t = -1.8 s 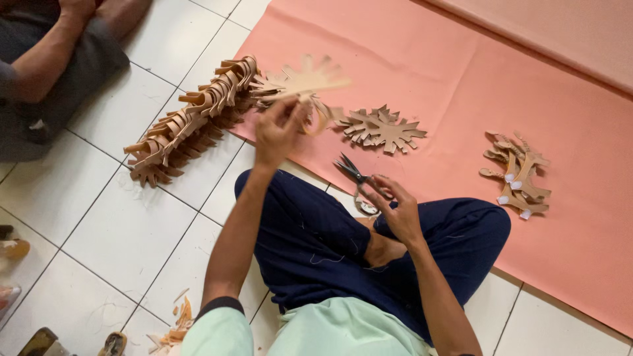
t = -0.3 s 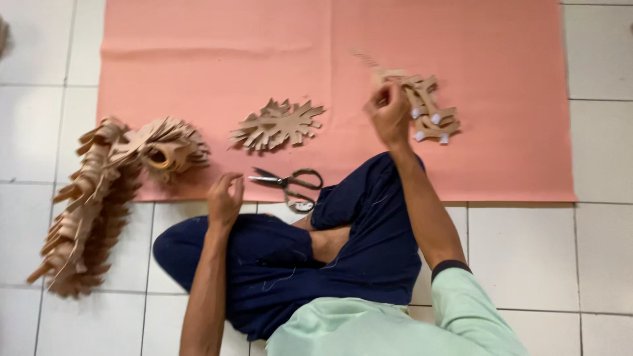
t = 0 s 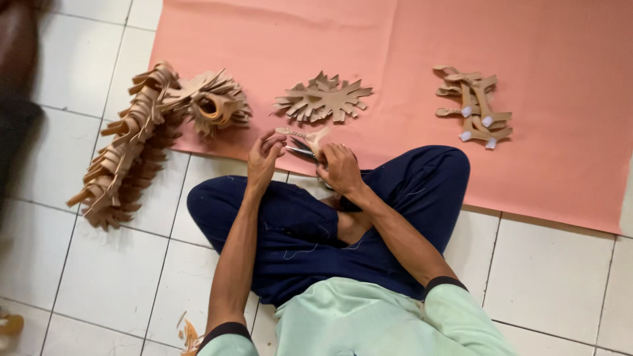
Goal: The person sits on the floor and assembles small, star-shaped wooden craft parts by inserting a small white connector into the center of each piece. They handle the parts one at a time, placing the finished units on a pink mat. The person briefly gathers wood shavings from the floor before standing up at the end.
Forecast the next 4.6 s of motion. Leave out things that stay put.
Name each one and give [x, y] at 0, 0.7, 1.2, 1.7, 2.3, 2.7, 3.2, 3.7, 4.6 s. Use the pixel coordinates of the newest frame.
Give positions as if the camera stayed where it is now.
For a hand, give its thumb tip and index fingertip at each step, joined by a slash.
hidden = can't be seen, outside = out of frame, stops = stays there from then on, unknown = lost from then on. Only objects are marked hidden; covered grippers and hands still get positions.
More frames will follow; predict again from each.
tan strap with white tab: [312, 140] [304, 163] [342, 200] [367, 176] [362, 178] [364, 209] [385, 233] [369, 240] [335, 226]
tan star-shaped cutout: [331, 100] [331, 100] [331, 100] [330, 100] [325, 109] [325, 124] [326, 146] [322, 165] [332, 149]
left hand: [280, 141]/[275, 129] [292, 159]/[290, 157] [320, 155]/[321, 148] [339, 87]/[337, 65] [321, 114]/[316, 115] [326, 167]/[322, 147] [324, 189]/[323, 171] [323, 199]/[325, 183] [325, 184]/[324, 167]
right hand: [320, 165]/[322, 156] [297, 167]/[299, 149] [325, 160]/[323, 154] [374, 125]/[369, 125] [369, 122]/[365, 125] [353, 161]/[347, 157] [337, 187]/[334, 178] [334, 203]/[346, 194] [329, 190]/[324, 171]

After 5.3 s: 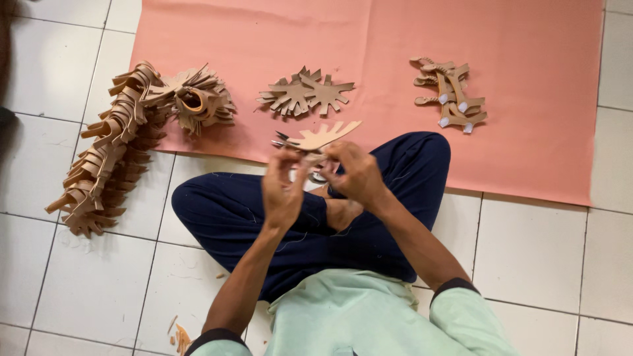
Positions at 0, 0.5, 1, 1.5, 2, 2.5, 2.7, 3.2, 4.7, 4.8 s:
tan strap with white tab: [326, 173] [338, 180] [316, 184] [331, 197] [325, 207] [331, 200] [349, 194] [352, 195] [365, 140] [359, 148]
tan star-shaped cutout: [318, 138] [306, 129] [309, 139] [316, 139] [317, 138] [319, 139] [313, 141] [325, 124] [371, 114] [361, 130]
left hand: [307, 164]/[299, 155] [327, 178]/[325, 152] [321, 189]/[321, 179] [327, 189]/[324, 162] [325, 180]/[323, 152] [326, 176]/[330, 156] [334, 188]/[344, 171] [344, 196]/[348, 173] [388, 204]/[376, 166] [384, 198]/[375, 161]
right hand: [324, 164]/[329, 149] [332, 146]/[325, 137] [332, 151]/[323, 146] [338, 145]/[333, 140] [333, 146]/[330, 145] [336, 144]/[335, 144] [341, 135]/[340, 135] [362, 128]/[359, 125] [381, 130]/[367, 119] [376, 139]/[359, 129]

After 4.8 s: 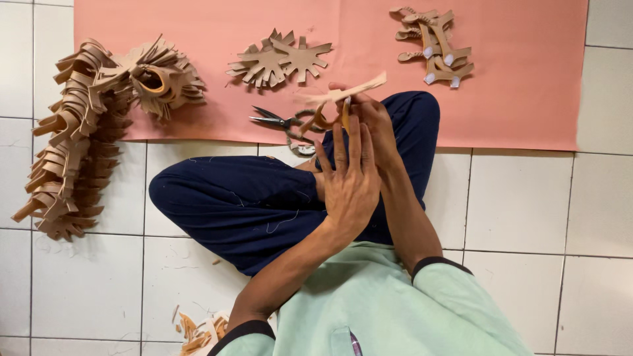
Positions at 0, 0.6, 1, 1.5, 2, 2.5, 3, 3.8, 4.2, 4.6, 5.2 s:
tan strap with white tab: [342, 115] [345, 114] [318, 139] [313, 158] [192, 81] [150, 71] [155, 83] stops
tan star-shaped cutout: [342, 94] [340, 90] [306, 109] [306, 115] [160, 36] [137, 66] [148, 65] [143, 61] stops
tan strap with white tab: hidden hidden [437, 36] [437, 36] [437, 36] [437, 36] [437, 36] [453, 8] [357, 81] [331, 81] [311, 144]
left hand: [372, 165]/[360, 127] [374, 165]/[367, 127] [315, 127]/[315, 119] [306, 146]/[312, 137] [167, 77]/[164, 66] [126, 60]/[119, 71] [130, 70]/[115, 74] [300, 90]/[296, 84] [328, 52]/[322, 43] [320, 82]/[319, 79] [307, 135]/[305, 121]
right hand: [359, 103]/[340, 93] [357, 97]/[341, 97] [324, 142]/[333, 116] [326, 145]/[319, 129] [299, 132]/[297, 116] [301, 143]/[297, 136] [321, 131]/[319, 123] [443, 29]/[451, 29] [357, 112]/[367, 106] [329, 94]/[336, 66] [312, 138]/[310, 129]

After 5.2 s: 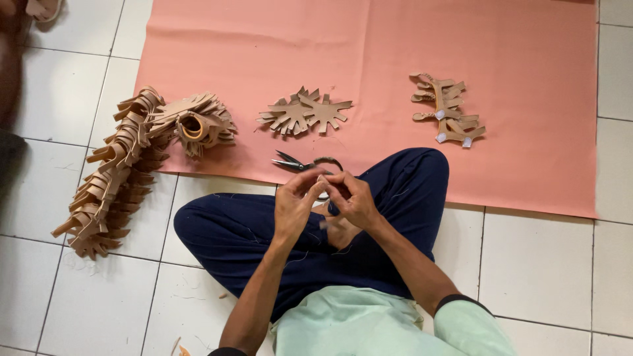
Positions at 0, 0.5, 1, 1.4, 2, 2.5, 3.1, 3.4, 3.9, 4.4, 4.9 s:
tan strap with white tab: [326, 193] [356, 203] [363, 184] [360, 179] [350, 218] [325, 190] [342, 221] [331, 217] [343, 229] [328, 226] [334, 225]
tan star-shaped cutout: [325, 112] [325, 112] [328, 111] [319, 94] [300, 133] [313, 155] [311, 162] [309, 150] [312, 161] [292, 162] [301, 164]
left hand: [323, 185]/[322, 172] [335, 167]/[336, 160] [336, 103]/[344, 74] [318, 96]/[312, 97] [300, 164]/[294, 149] [308, 179]/[307, 163] [312, 186]/[309, 172] [305, 176]/[304, 161] [311, 181]/[306, 175] [301, 178]/[299, 173] [303, 185]/[302, 178]
right hand: [327, 188]/[326, 179] [344, 173]/[342, 168] [361, 132]/[358, 133] [358, 131]/[355, 133] [329, 166]/[325, 165] [315, 186]/[316, 177] [324, 190]/[329, 186] [315, 181]/[315, 164] [313, 189]/[312, 174] [313, 186]/[315, 168] [316, 182]/[316, 168]

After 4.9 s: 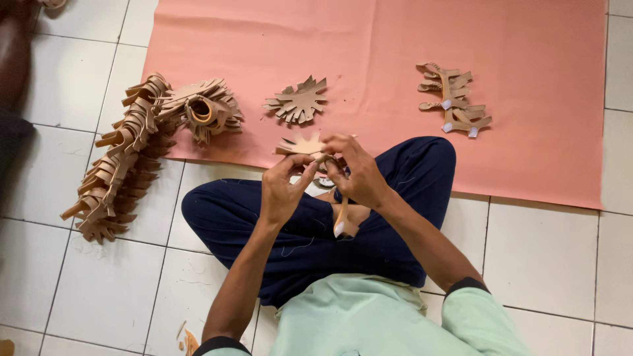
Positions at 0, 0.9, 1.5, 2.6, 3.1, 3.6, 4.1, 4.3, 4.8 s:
tan strap with white tab: [343, 207] [349, 209] [355, 205] [358, 184] [345, 186] [328, 175] [318, 181] [326, 175] [328, 189]
tan star-shaped cutout: [311, 147] [326, 153] [307, 153] [337, 147] [330, 144] [320, 140] [321, 148] [301, 151] [315, 155]
left hand: [313, 166]/[312, 159] [314, 168]/[307, 163] [310, 166]/[303, 168] [234, 156]/[263, 156] [353, 206]/[358, 193] [318, 174]/[322, 164] [321, 173]/[323, 167] [313, 171]/[320, 166] [316, 185]/[318, 174]
right hand: [327, 162]/[327, 148] [327, 172]/[315, 159] [330, 172]/[330, 159] [363, 148]/[354, 149] [354, 144]/[349, 142] [338, 162]/[334, 154] [331, 169]/[330, 158] [336, 162]/[334, 155] [329, 181]/[327, 167]

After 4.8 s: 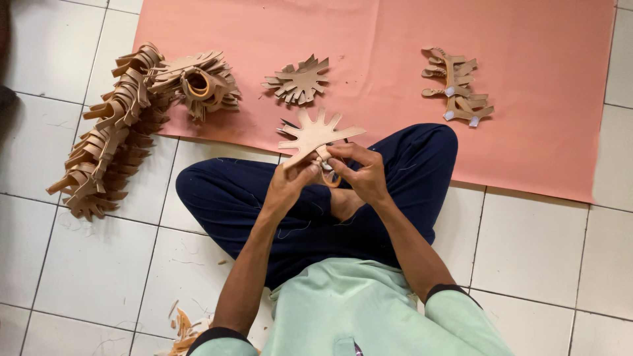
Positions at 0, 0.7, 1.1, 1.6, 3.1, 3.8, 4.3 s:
tan strap with white tab: [329, 171] [210, 84] [200, 83] [198, 88] [202, 84] stops
tan star-shaped cutout: [318, 135] [181, 45] [184, 61] [198, 65] stops
tan strap with white tab: [450, 69] [450, 69] [450, 69] [450, 69] [336, 116] [321, 154] [338, 157]
left hand: [317, 168]/[319, 156] [195, 75]/[190, 68] [181, 72]/[177, 76] [183, 76]/[176, 80] [303, 101]/[303, 90] [316, 146]/[310, 133] [329, 95]/[322, 88]
right hand: [331, 163]/[329, 149] [312, 152]/[310, 134] [320, 163]/[318, 152] [369, 125]/[367, 118] [336, 142]/[346, 136] [318, 151]/[319, 138] [345, 119]/[343, 121]

